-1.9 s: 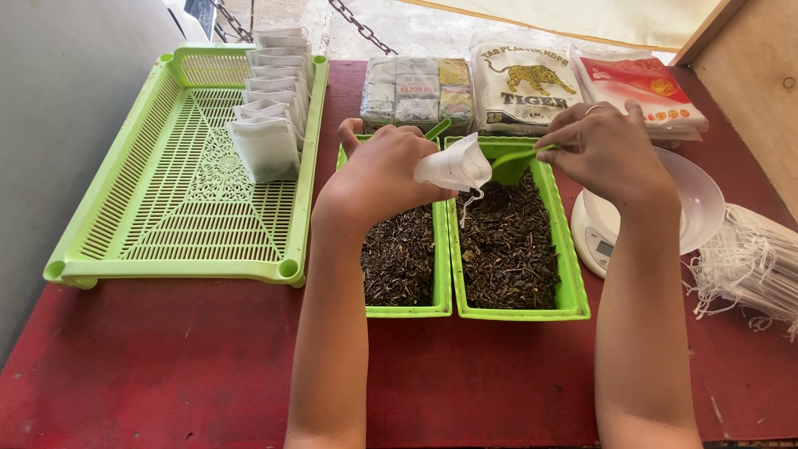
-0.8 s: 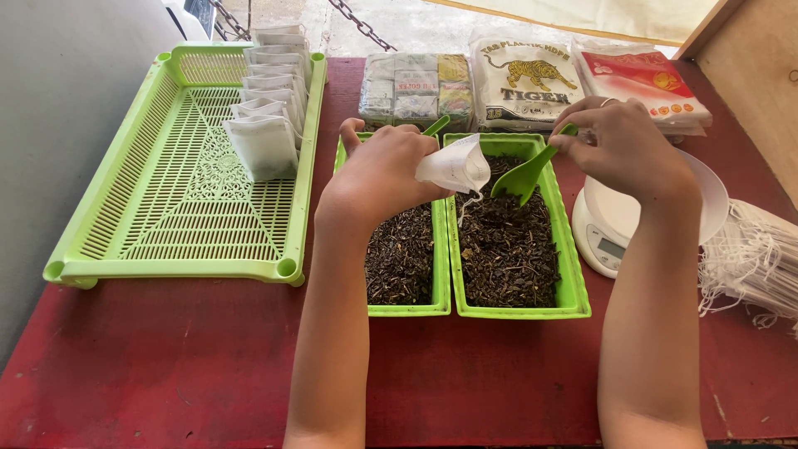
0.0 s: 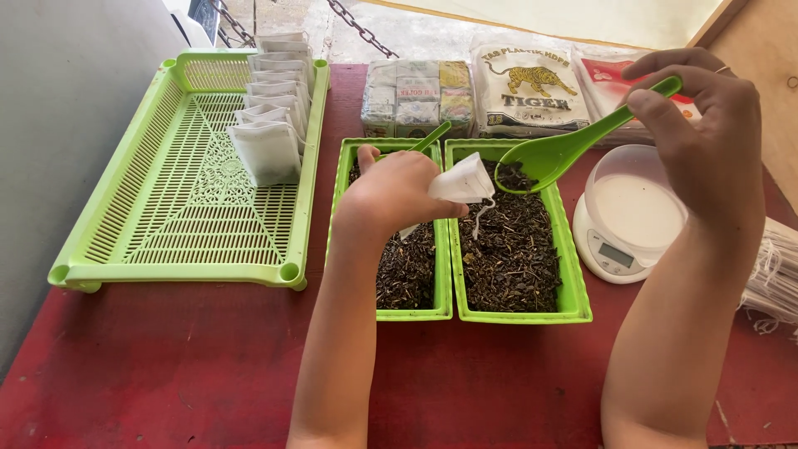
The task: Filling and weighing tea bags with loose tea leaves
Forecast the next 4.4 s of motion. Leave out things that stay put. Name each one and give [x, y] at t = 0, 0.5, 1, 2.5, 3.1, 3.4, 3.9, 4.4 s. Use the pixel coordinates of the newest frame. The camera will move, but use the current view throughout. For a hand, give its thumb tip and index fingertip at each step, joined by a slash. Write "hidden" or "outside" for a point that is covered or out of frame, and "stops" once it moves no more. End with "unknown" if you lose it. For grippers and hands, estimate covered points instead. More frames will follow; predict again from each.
white drawstring tea bag: [459, 185] [480, 188] [473, 176] [462, 149] [475, 142] [483, 146] [503, 143] [508, 174]
green plastic spoon: [571, 143] [554, 132] [553, 120] [523, 194] stops
left hand: [469, 213]/[429, 203] [496, 224]/[448, 216] [488, 203]/[454, 200] [461, 173]/[438, 180] [478, 166]/[453, 169] [479, 166]/[469, 165] [486, 169]/[465, 149] [504, 167]/[495, 165]
right hand: [639, 95]/[624, 100] [606, 104]/[603, 100] [609, 116]/[608, 96] [558, 183]/[562, 193] [501, 153]/[509, 148] [507, 145]/[511, 134] [557, 117]/[555, 110] [519, 155]/[514, 151]

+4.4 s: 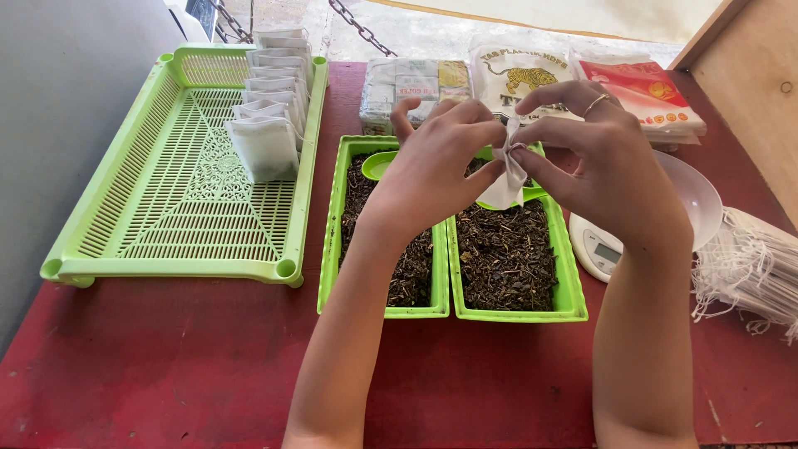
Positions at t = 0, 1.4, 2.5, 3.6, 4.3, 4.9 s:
white drawstring tea bag: [506, 172] [521, 128] [529, 128] [521, 159] [510, 163] [511, 175]
left hand: [502, 164]/[493, 163] [490, 175]/[480, 172] [498, 168]/[506, 154] [511, 196]/[495, 179] [495, 147]/[495, 143] [509, 163]/[507, 150]
right hand: [518, 153]/[513, 148] [579, 112]/[579, 88] [525, 167]/[520, 134] [543, 157]/[550, 154] [546, 194]/[563, 182] [528, 160]/[529, 163]

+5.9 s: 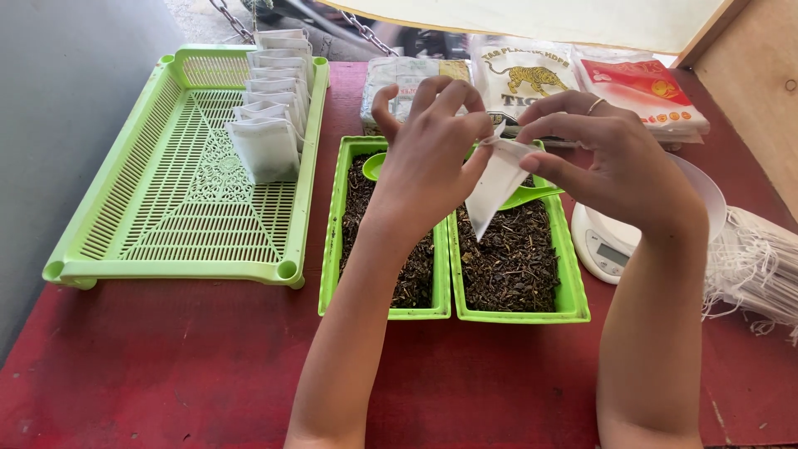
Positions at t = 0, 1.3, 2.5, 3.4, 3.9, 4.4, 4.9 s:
white drawstring tea bag: [499, 178] [500, 178] [506, 172] [510, 148] [510, 159] [509, 156] [512, 147]
left hand: [486, 150]/[484, 148] [499, 147]/[496, 156] [500, 160]/[488, 158] [534, 181]/[494, 123] [530, 229]/[529, 115] [504, 200]/[499, 163] [498, 199]/[479, 141]
right hand: [525, 164]/[518, 146] [524, 161]/[519, 153] [524, 157]/[524, 148] [537, 157]/[546, 146] [536, 169]/[534, 149] [540, 164]/[538, 146] [546, 165]/[547, 141]

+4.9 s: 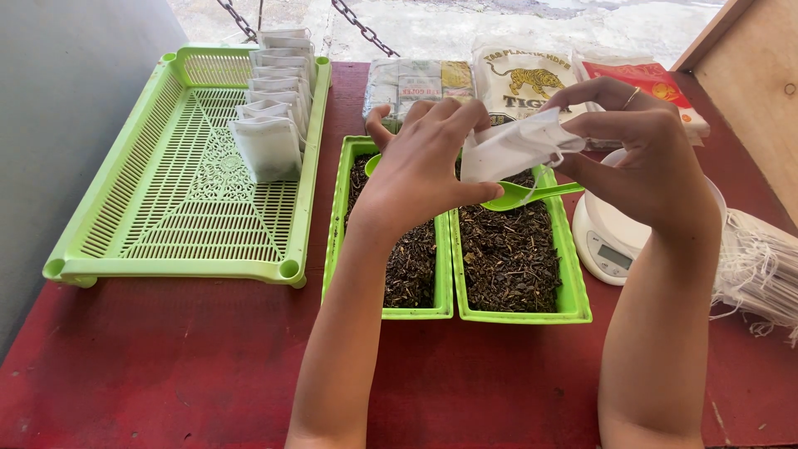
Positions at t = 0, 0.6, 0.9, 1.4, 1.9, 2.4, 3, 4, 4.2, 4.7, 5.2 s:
green plastic spoon: [525, 195] [525, 195] [525, 195] [525, 195] [525, 194] [513, 185] [502, 180] [522, 192] [527, 189] [523, 187] [519, 193]
left hand: [501, 199]/[483, 141] [514, 218]/[497, 151] [504, 211]/[493, 171] [486, 191]/[461, 179] [473, 177]/[460, 172] [478, 177]/[455, 170] [477, 176]/[455, 171] [478, 179]/[456, 171] stops
right hand: [549, 165]/[550, 142] [547, 163]/[545, 145] [549, 162]/[544, 141] [558, 171]/[547, 115] [558, 192]/[569, 194] [561, 151]/[547, 160] [548, 156]/[538, 147] [569, 155]/[567, 158] [573, 148]/[571, 155] [566, 151]/[557, 150] [561, 154]/[551, 164]

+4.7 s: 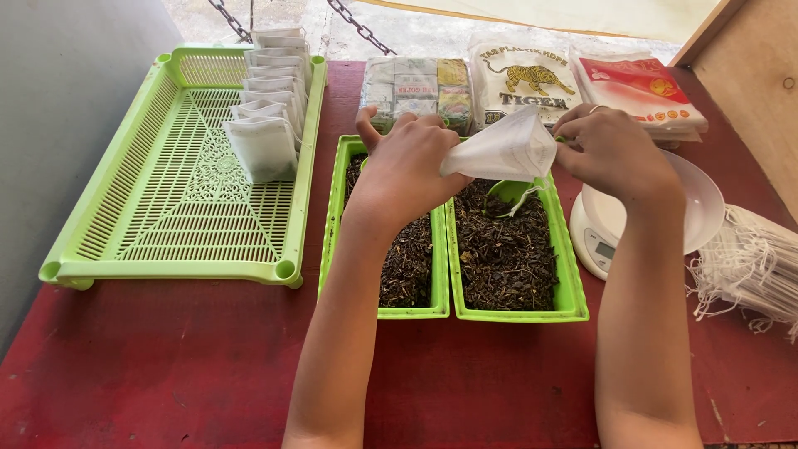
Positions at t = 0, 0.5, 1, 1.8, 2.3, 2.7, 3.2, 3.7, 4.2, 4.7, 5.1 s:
white drawstring tea bag: [504, 150] [505, 151] [496, 152] [478, 167] [490, 168] [486, 164] [483, 163] [478, 152] [481, 156] [483, 151] [488, 125]
green plastic spoon: [520, 186] [516, 192] [545, 170] [585, 128] [584, 124] [577, 114] [575, 102] [601, 67] [523, 176] [519, 198] [517, 199]
left hand: [470, 180]/[451, 168] [469, 180]/[452, 170] [459, 181]/[441, 175] [444, 199]/[423, 195] [463, 207]/[432, 201] [469, 206]/[432, 204] [471, 206]/[443, 203] [458, 192]/[440, 193] [459, 195]/[440, 193] [459, 187]/[439, 196] [465, 158]/[445, 162]
right hand: [564, 149]/[555, 147] [559, 152]/[548, 162] [579, 133]/[572, 147] [668, 84]/[652, 90] [662, 83]/[647, 91] [642, 93]/[640, 89] [654, 94]/[646, 81] [698, 50]/[685, 54] [543, 148]/[551, 146] [551, 180]/[563, 194] [521, 176]/[519, 158]

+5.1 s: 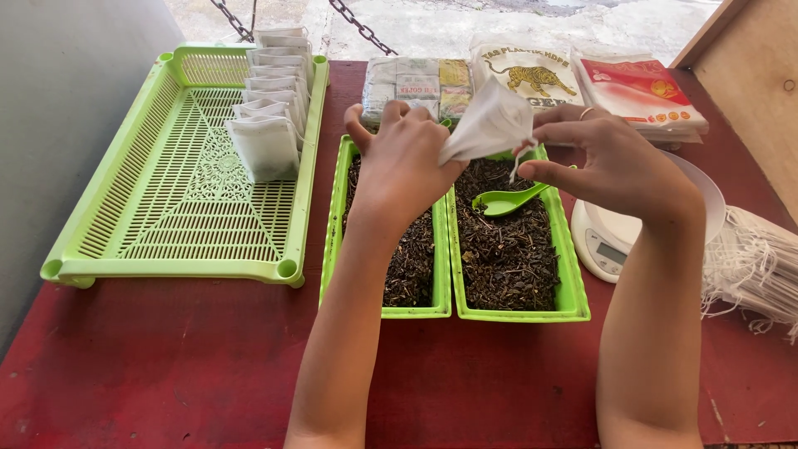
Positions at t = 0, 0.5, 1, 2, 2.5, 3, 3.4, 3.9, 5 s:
white drawstring tea bag: [490, 125] [498, 110] [511, 112] [530, 86] [535, 87] [528, 75] [542, 66] [534, 68] [532, 86]
left hand: [467, 158]/[446, 162] [483, 154]/[461, 148] [502, 177]/[463, 152] [489, 147]/[479, 146] [488, 152]/[479, 148] [500, 146]/[474, 153] [498, 140]/[498, 147] [493, 146]/[480, 146] [507, 147]/[479, 148]
right hand: [523, 176]/[521, 158] [506, 129]/[505, 116] [541, 105]/[539, 100] [524, 133]/[525, 118] [534, 137]/[538, 128] [528, 145]/[532, 126] [547, 121]/[534, 116] [555, 115]/[545, 103] [532, 144]/[521, 137]

